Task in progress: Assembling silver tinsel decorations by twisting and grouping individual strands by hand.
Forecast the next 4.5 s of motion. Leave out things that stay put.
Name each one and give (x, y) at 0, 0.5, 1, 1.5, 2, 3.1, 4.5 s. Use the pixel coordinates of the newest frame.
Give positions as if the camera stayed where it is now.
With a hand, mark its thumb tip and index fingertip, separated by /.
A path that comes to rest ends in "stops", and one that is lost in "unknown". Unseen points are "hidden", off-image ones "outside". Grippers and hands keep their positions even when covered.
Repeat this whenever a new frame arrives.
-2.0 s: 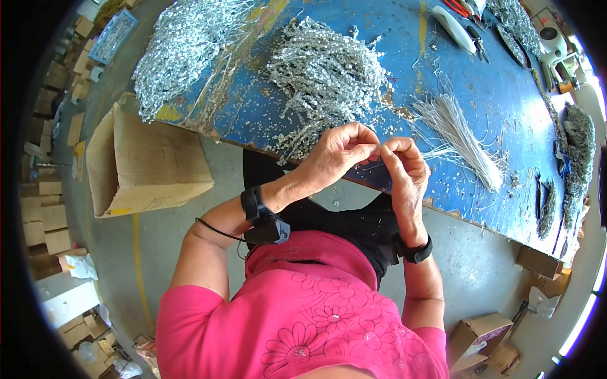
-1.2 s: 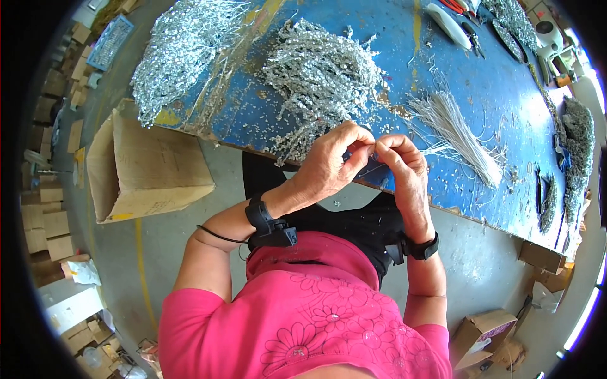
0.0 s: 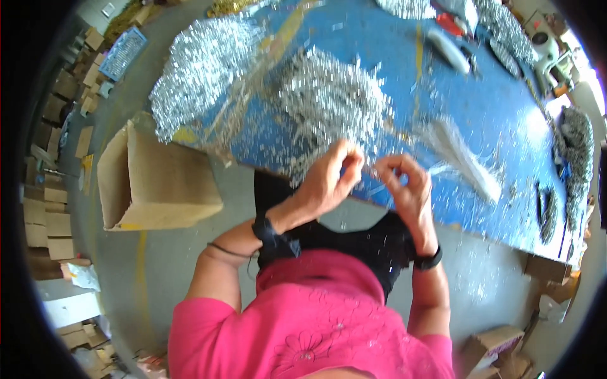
silver tinsel strand: (369, 166) (367, 168) (368, 171) (369, 177) (368, 176) (363, 184) (181, 60)
left hand: (357, 164)/(357, 160) (357, 163)/(356, 162) (357, 169)/(355, 168) (362, 177)/(359, 173) (361, 179)/(357, 175) (357, 181)/(364, 176) (182, 54)/(179, 46)
right hand: (378, 170)/(381, 167) (379, 172)/(380, 167) (378, 175)/(376, 167) (378, 176)/(374, 179) (376, 178)/(375, 176) (374, 185)/(371, 184) (350, 234)/(378, 160)

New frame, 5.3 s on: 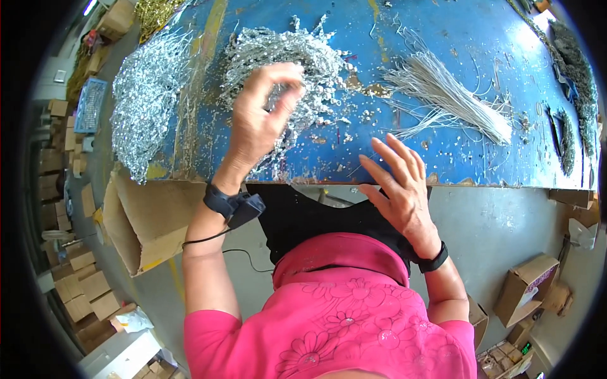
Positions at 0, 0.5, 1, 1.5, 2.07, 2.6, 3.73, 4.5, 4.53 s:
silver tinsel strand: hidden (208, 98) (316, 168) (316, 159) (317, 165) (307, 165) (304, 155) (313, 175) (313, 171)
left hand: (296, 91)/(295, 81) (185, 108)/(182, 86) (328, 167)/(330, 154) (324, 163)/(330, 153) (312, 155)/(313, 154) (323, 159)/(320, 148) (319, 156)/(313, 141) (320, 150)/(322, 146) (320, 149)/(322, 146)
right hand: (369, 187)/(367, 163) (367, 187)/(362, 175) (365, 186)/(364, 179) (360, 177)/(364, 173) (333, 163)/(332, 142) (330, 154)/(335, 148) (331, 158)/(333, 149) (328, 156)/(332, 147) (327, 156)/(332, 143)

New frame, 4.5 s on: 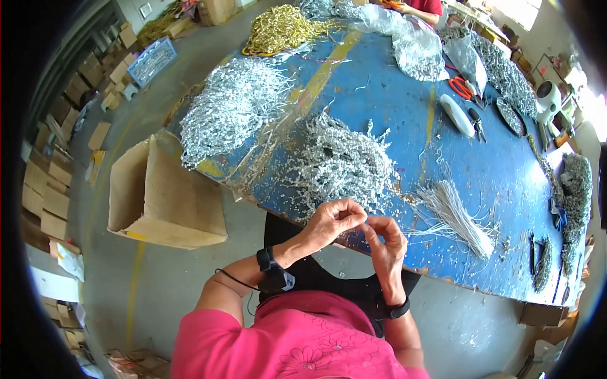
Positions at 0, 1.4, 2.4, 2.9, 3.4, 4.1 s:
silver tinsel strand: (349, 233) (366, 222) (361, 225) (373, 228) (371, 229) (362, 230)
left hand: (361, 219)/(364, 218) (371, 208)/(370, 204) (371, 208)/(369, 204) (378, 222)/(380, 220) (371, 223)/(380, 214) (372, 207)/(375, 204)
right hand: (363, 226)/(370, 219) (408, 214)/(413, 214) (384, 221)/(387, 215) (386, 224)/(378, 223) (382, 223)/(378, 225) (373, 238)/(374, 229)

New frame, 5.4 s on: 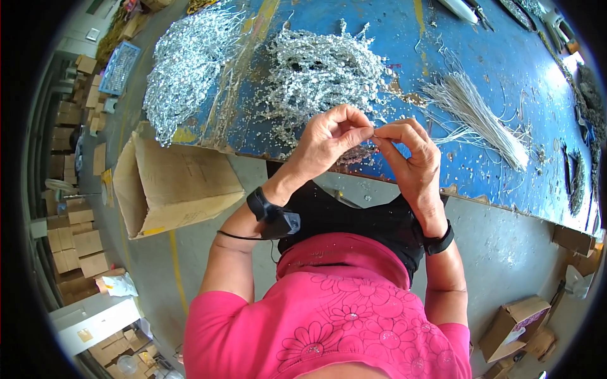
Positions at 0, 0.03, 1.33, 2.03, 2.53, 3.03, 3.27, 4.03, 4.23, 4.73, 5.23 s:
silver tinsel strand: (357, 153) (356, 153) (378, 156) (384, 149) (383, 154) (381, 158) (374, 160) (379, 158) (376, 160) (369, 161) (367, 161)
left hand: (367, 132)/(367, 128) (367, 132)/(367, 128) (382, 141)/(386, 136) (376, 139)/(378, 129) (383, 143)/(379, 133) (382, 140)/(382, 136) (377, 135)/(377, 133) (374, 134)/(375, 129) (376, 135)/(377, 131) (378, 140)/(381, 131) (373, 136)/(373, 117)
right hand: (378, 142)/(381, 132) (379, 142)/(381, 132) (396, 137)/(399, 137) (397, 133)/(391, 134) (398, 129)/(393, 132) (396, 132)/(392, 132) (389, 138)/(390, 134) (388, 138)/(391, 137) (387, 139)/(392, 137) (391, 138)/(390, 138) (384, 139)/(385, 137)

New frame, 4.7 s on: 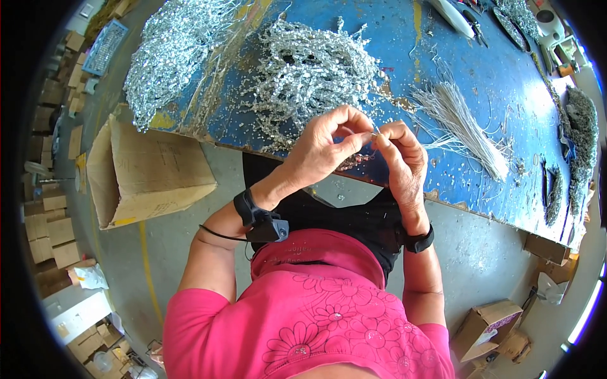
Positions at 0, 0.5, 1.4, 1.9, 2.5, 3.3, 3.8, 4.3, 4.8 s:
silver tinsel strand: (355, 161) (353, 160) (343, 155) stops
left hand: (366, 141)/(370, 132) (360, 136)/(363, 117) (347, 130)/(352, 118) (340, 121)/(344, 117) (349, 130)/(347, 121) (346, 132)/(346, 122) (336, 132)/(348, 119) (336, 127)/(337, 123) (342, 144)/(342, 137)
right hand: (378, 140)/(378, 140) (372, 140)/(372, 138) (372, 143)/(372, 138) (373, 143)/(372, 138) (366, 142)/(366, 134) (363, 142)/(361, 143) (360, 144)/(361, 144) (366, 140)/(364, 133) (352, 150)/(353, 135)

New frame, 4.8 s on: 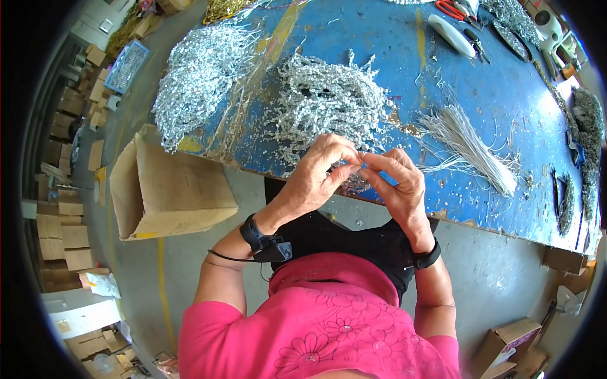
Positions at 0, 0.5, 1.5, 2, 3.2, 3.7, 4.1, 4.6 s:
silver tinsel strand: (353, 181) (354, 184) (356, 181) (366, 179) (380, 180) (380, 178) (372, 183) (378, 180)
left hand: (355, 171)/(355, 164) (361, 169)/(361, 162) (356, 155)/(364, 161) (361, 157)/(369, 166) (376, 169)/(376, 162) (373, 163)/(372, 158) (370, 162)/(365, 156) (375, 164)/(375, 158)
right hand: (364, 177)/(365, 163) (364, 175)/(367, 168) (370, 167)/(371, 160) (375, 168)/(376, 164) (394, 161)/(386, 162) (387, 163)/(382, 163) stops

